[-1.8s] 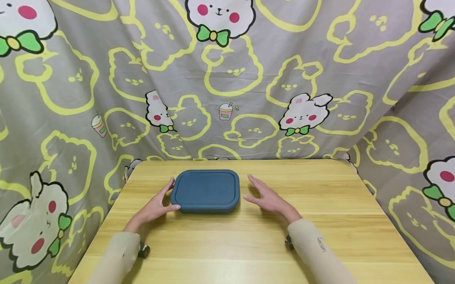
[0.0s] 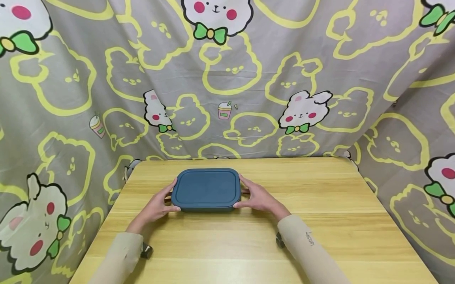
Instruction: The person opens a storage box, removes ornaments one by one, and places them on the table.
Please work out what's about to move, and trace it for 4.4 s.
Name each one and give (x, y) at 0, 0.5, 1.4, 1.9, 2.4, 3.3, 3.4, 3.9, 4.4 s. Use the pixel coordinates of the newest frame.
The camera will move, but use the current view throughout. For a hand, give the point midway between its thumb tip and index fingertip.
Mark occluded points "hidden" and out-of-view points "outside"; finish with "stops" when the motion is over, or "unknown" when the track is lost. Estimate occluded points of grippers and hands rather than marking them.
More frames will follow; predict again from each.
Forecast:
blue box lid: (206, 188) (206, 187) (206, 187) (207, 186) (206, 184) (207, 196) (207, 199) (206, 216) (207, 233)
left hand: (178, 195) (177, 194) (178, 194) (177, 193) (176, 192) (170, 194) (171, 195) (171, 207) (172, 221)
right hand: (236, 191) (235, 190) (236, 190) (236, 188) (236, 187) (242, 192) (242, 193) (239, 204) (238, 217)

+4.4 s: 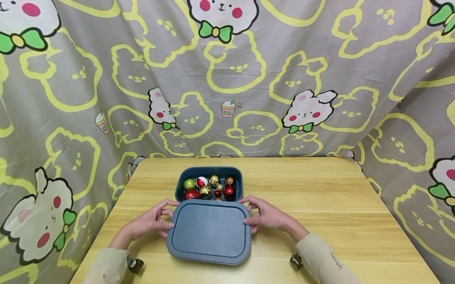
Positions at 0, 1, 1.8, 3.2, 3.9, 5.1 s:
left hand: (175, 217) (176, 227) (177, 226) (169, 190) (177, 183) (179, 186)
right hand: (241, 215) (240, 221) (239, 222) (238, 216) (230, 195) (208, 190)

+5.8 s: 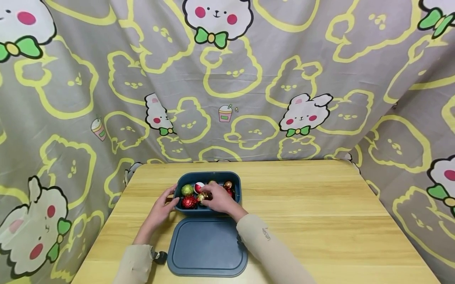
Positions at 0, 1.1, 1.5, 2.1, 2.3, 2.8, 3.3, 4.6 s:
shiny gold ball ornament: (203, 198) (203, 199) (203, 199) (203, 198) (203, 198) (203, 197) (205, 195) (229, 179)
right hand: (199, 198) (199, 202) (200, 201) (200, 200) (200, 199) (200, 198) (202, 196) (228, 179)

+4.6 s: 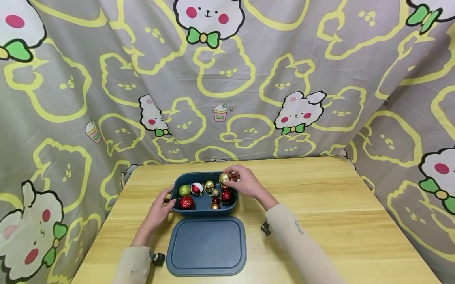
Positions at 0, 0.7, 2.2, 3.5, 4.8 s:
shiny gold ball ornament: (225, 178) (245, 173) (252, 180) stops
right hand: (223, 178) (244, 172) (252, 180) (250, 183) (251, 176)

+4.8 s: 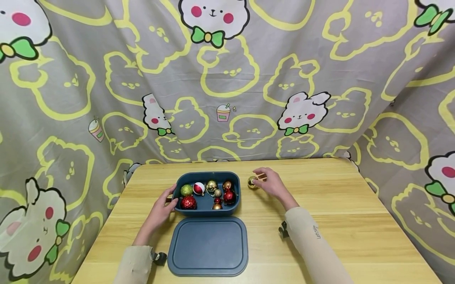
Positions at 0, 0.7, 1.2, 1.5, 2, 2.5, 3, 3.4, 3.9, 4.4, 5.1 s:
shiny gold ball ornament: (211, 186) (211, 186) (211, 186) (211, 186) (211, 186) (210, 188) (206, 193) (205, 194) (205, 194) (207, 192) (208, 186)
right hand: (254, 177) (240, 173) (227, 176) (218, 179) (210, 185) (207, 189) (206, 194) (204, 195) (205, 195) (204, 193) (206, 188)

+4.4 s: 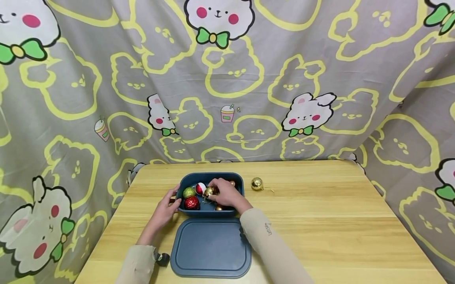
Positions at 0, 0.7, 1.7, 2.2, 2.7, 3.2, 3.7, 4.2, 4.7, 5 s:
shiny gold ball ornament: (210, 192) (211, 186) (229, 177) (254, 173) (268, 176) (273, 182) stops
right hand: (208, 194) (209, 189) (228, 178) (254, 174) (269, 177) (273, 182) (274, 184) (274, 184) (275, 179) (272, 173)

